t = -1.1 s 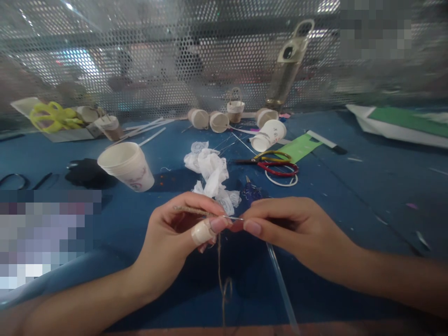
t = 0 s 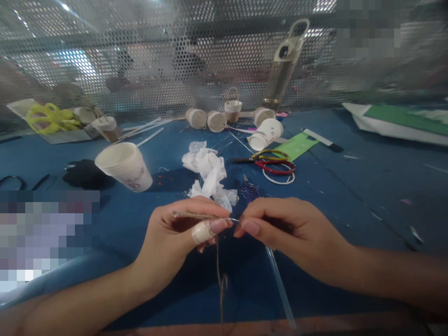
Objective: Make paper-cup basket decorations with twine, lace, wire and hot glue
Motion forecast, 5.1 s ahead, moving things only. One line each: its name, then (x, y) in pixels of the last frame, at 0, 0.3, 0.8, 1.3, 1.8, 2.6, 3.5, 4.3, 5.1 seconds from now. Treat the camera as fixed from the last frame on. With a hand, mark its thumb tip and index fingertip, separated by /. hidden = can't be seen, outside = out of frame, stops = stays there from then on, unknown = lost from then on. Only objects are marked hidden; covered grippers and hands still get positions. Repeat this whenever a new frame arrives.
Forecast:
thin silver wire partly wrapped in twine: (234, 220) (235, 224) (233, 223) (233, 223) (234, 225) (239, 230) (234, 216) (231, 220) (227, 205)
brown jute twine: (221, 280) (221, 280) (220, 281) (219, 279) (220, 281) (225, 284) (217, 275) (250, 293) (264, 268)
left hand: (225, 222)/(226, 218) (228, 225)/(231, 222) (224, 223)/(222, 218) (225, 224)/(225, 220) (225, 224)/(226, 224) (228, 230)/(234, 228) (216, 212)/(218, 210) (217, 227)/(222, 219) (212, 212)/(224, 208)
right hand: (237, 221)/(240, 240) (236, 228)/(241, 239) (238, 225)/(244, 246) (238, 227)/(252, 246) (239, 230)/(250, 246) (244, 236)/(253, 246) (276, 249)/(233, 228) (249, 216)/(226, 215) (245, 208)/(233, 201)

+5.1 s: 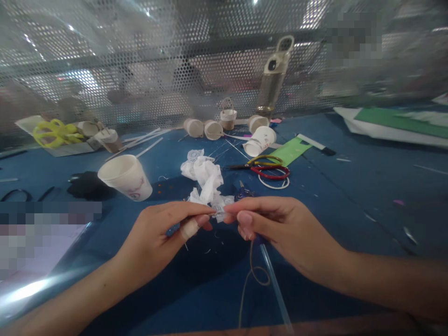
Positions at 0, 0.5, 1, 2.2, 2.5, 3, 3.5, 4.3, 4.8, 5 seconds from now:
thin silver wire partly wrapped in twine: (220, 213) (227, 216) (227, 219) (229, 225) (230, 224) (230, 230) (231, 226) (231, 232) stops
brown jute twine: (253, 271) (245, 266) (243, 268) (248, 274) (251, 275) (251, 275) (253, 273) (250, 281) stops
left hand: (206, 219)/(218, 215) (213, 225)/(218, 236) (214, 227)/(220, 244) (208, 236)/(215, 236) (206, 233)/(216, 231) (217, 240)/(221, 234) (216, 237)/(223, 248) (213, 242)/(219, 244) (218, 245)/(224, 249) (221, 241)/(225, 265)
right hand: (234, 215)/(224, 209) (224, 233)/(218, 229) (227, 232)/(215, 230) (227, 238)/(228, 247) (231, 219)/(238, 253) (232, 220)/(248, 255) (230, 229)/(245, 261) (220, 243)/(231, 271) (227, 232)/(243, 265) (227, 233)/(234, 267)

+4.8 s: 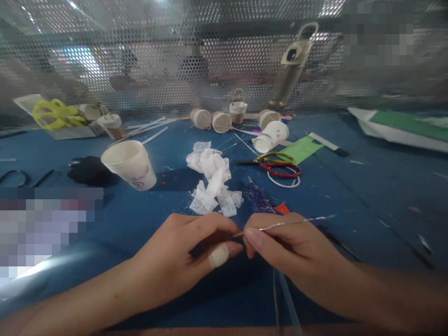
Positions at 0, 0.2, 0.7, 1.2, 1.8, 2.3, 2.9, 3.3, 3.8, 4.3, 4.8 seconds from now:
left hand: (233, 242)/(239, 246) (237, 238)/(240, 263) (234, 236)/(239, 250) (232, 240)/(238, 250) (232, 235)/(234, 237) (233, 237)/(235, 246) (233, 237)/(235, 255) (231, 238)/(238, 251) (232, 242)/(235, 239) (233, 240)/(233, 251) (234, 237)/(232, 261)
right hand: (244, 228)/(262, 265) (244, 230)/(252, 268) (244, 235)/(238, 262) (249, 228)/(245, 256) (245, 235)/(254, 270) (249, 231)/(259, 260) (247, 235)/(254, 261) (246, 233)/(242, 259) (249, 233)/(256, 264) (248, 234)/(242, 253) (246, 232)/(244, 255)

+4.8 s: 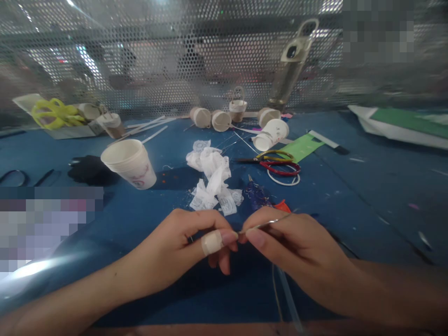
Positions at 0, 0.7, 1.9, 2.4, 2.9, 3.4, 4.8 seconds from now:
thin silver wire partly wrapped in twine: (249, 231) (251, 233) (252, 238) (254, 234) (255, 240) stops
brown jute twine: (274, 280) (275, 284) (276, 286) (277, 287) (278, 290) (276, 288) (274, 285)
left hand: (234, 234)/(232, 258) (233, 238)/(232, 247) (233, 240)/(232, 251) (234, 232)/(232, 249) (235, 244)/(232, 255) (236, 239)/(234, 247) (239, 243)/(238, 252)
right hand: (246, 229)/(244, 252) (248, 234)/(235, 258) (248, 239)/(238, 257) (248, 237)/(232, 260) (253, 242)/(240, 262) (250, 243)/(236, 257) (257, 239)/(250, 249)

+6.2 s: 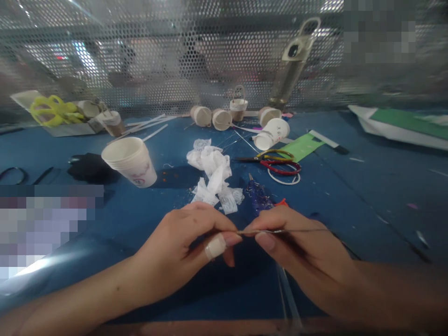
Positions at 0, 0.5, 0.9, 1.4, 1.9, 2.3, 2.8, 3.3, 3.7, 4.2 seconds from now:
thin silver wire partly wrapped in twine: (253, 232) (253, 237) (256, 237) (257, 243) (255, 239) (257, 241) (257, 238) (261, 246) (260, 244) (261, 250)
brown jute twine: (279, 282) (280, 285) (281, 287) (282, 290) (281, 286) (282, 286) (282, 286) (285, 291) (251, 242) (246, 247)
left hand: (238, 236)/(236, 250) (239, 242)/(237, 248) (240, 240)/(236, 253) (242, 247)/(241, 273) (240, 245)/(238, 256) (240, 243)/(239, 270) (240, 244)/(237, 258) (243, 250)/(244, 278) (240, 246)/(243, 258) (243, 249)/(247, 276)
right hand: (256, 233)/(246, 242) (254, 239)/(241, 245) (253, 241)/(238, 243) (255, 237)/(239, 243) (249, 235)/(236, 240) (255, 236)/(236, 239) (257, 232)/(237, 237) (259, 240)/(238, 246) (260, 239)/(243, 241) (261, 244)/(235, 253)

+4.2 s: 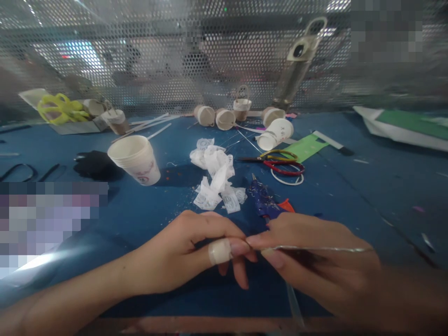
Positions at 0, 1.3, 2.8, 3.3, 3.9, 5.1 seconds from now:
thin silver wire partly wrapped in twine: (266, 247) (263, 243) (262, 236) (259, 233) (260, 238) (241, 204)
brown jute twine: (251, 245) (253, 242) (251, 238) (248, 239) (253, 241) (251, 215)
left hand: (248, 246)/(252, 272) (242, 246)/(239, 249) (247, 247)/(240, 245) (250, 247)/(240, 266) (249, 247)/(248, 271) (228, 218)/(228, 221)
right hand: (266, 241)/(241, 250) (268, 228)/(256, 238) (262, 237)/(258, 241) (255, 234)/(252, 238) (257, 240)/(252, 248) (260, 224)/(252, 228)

